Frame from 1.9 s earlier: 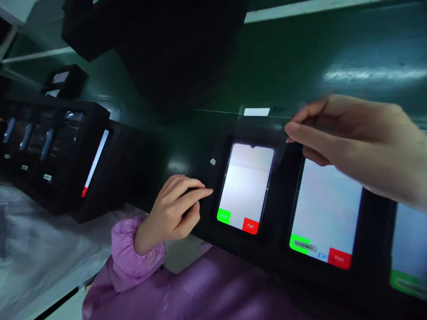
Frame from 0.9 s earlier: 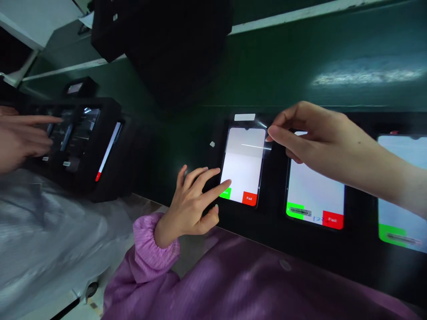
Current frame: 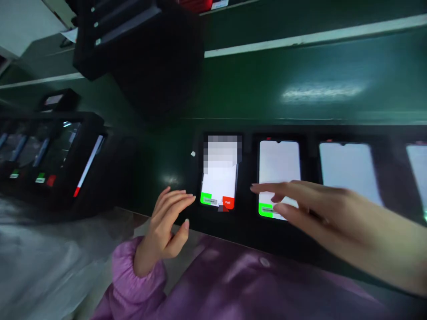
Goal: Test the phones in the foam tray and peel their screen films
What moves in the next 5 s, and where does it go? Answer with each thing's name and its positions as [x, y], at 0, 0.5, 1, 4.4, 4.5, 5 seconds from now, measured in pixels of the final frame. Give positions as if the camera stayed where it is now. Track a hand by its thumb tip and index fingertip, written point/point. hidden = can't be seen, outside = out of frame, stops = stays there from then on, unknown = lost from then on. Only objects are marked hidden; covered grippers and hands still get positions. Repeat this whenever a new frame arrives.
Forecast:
left hand: [186, 217]/[196, 197] [200, 223]/[212, 201] [231, 196]/[235, 176] [208, 218]/[209, 193] [222, 222]/[224, 195] [244, 177]/[238, 157]
right hand: [266, 200]/[249, 190] outside/[401, 246] outside unknown

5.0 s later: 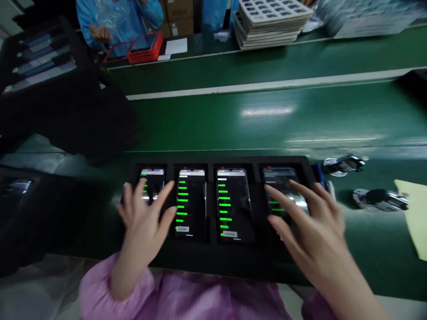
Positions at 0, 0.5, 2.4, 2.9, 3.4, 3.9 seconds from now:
left hand: [165, 203]/[165, 186] [137, 211]/[126, 194] [142, 223]/[137, 206] [146, 219]/[136, 197] [139, 236]/[135, 215] [139, 239]/[138, 219]
right hand: [271, 212]/[264, 190] [326, 242]/[311, 217] unknown

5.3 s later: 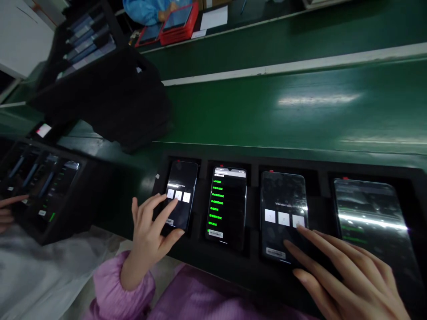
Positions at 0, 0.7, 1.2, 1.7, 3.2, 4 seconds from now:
left hand: [178, 225]/[178, 203] [228, 262]/[220, 217] [232, 268]/[223, 225] [223, 257]/[222, 225] [176, 181]/[174, 169] [169, 187]/[170, 173]
right hand: [299, 264]/[288, 246] [298, 261]/[288, 245] [297, 258]/[289, 243] [352, 239]/[336, 212] [278, 206]/[270, 191] [277, 203]/[265, 191]

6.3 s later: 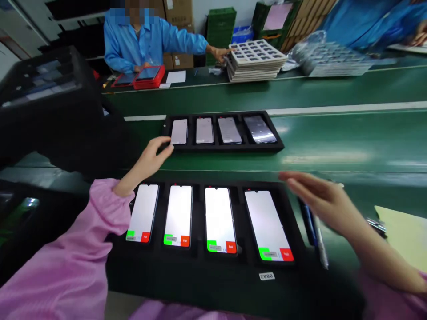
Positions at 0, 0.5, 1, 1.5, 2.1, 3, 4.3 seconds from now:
clear screen film with white label: [268, 225] [268, 225] [286, 269] [267, 237] [270, 207] [273, 230] [273, 230]
clear screen film with white label: [220, 220] [220, 220] [220, 220] [220, 220] [220, 220] [204, 247] [227, 226]
clear screen film with white label: [178, 215] [178, 215] [178, 215] [178, 215] [178, 215] [178, 215] [163, 251]
left hand: [176, 144]/[176, 143] [210, 192]/[209, 194] [299, 311]/[293, 310] [232, 217]/[243, 222] [218, 196]/[213, 199] [179, 225]/[187, 231] [133, 240]/[143, 250]
right hand: [283, 176]/[271, 175] [256, 191]/[259, 195] unknown

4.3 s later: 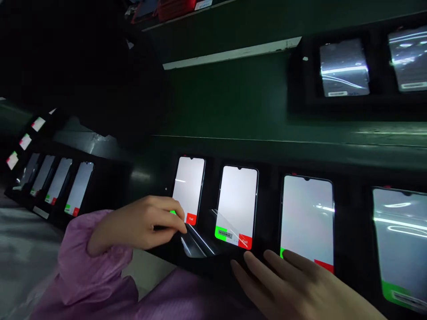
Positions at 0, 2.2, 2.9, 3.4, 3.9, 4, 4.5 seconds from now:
clear screen film with white label: [210, 238] [230, 202] stops
clear screen film with white label: [187, 189] [168, 197] [193, 162] [189, 177] [184, 189] stops
left hand: [176, 223]/[189, 237] [157, 175]/[163, 178] [180, 241]/[160, 210] [180, 238]/[161, 209] [173, 237]/[166, 220] [174, 234]/[169, 216] [204, 247]/[198, 224]

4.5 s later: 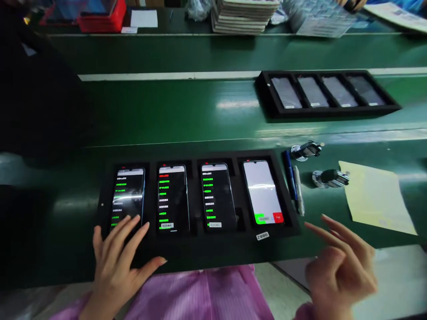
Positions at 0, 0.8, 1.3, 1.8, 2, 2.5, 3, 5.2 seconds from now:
left hand: [155, 247]/[144, 225] [149, 229]/[146, 208] [167, 201]/[164, 183] [127, 207]/[117, 193] [147, 227]/[146, 211] [115, 240]/[114, 221] [165, 199]/[160, 183] [126, 235]/[122, 216]
right hand: [318, 241]/[296, 222] [258, 208]/[253, 188] [230, 192]/[226, 179] [274, 216]/[267, 197] [263, 224]/[252, 208] [240, 229]/[236, 207] unknown

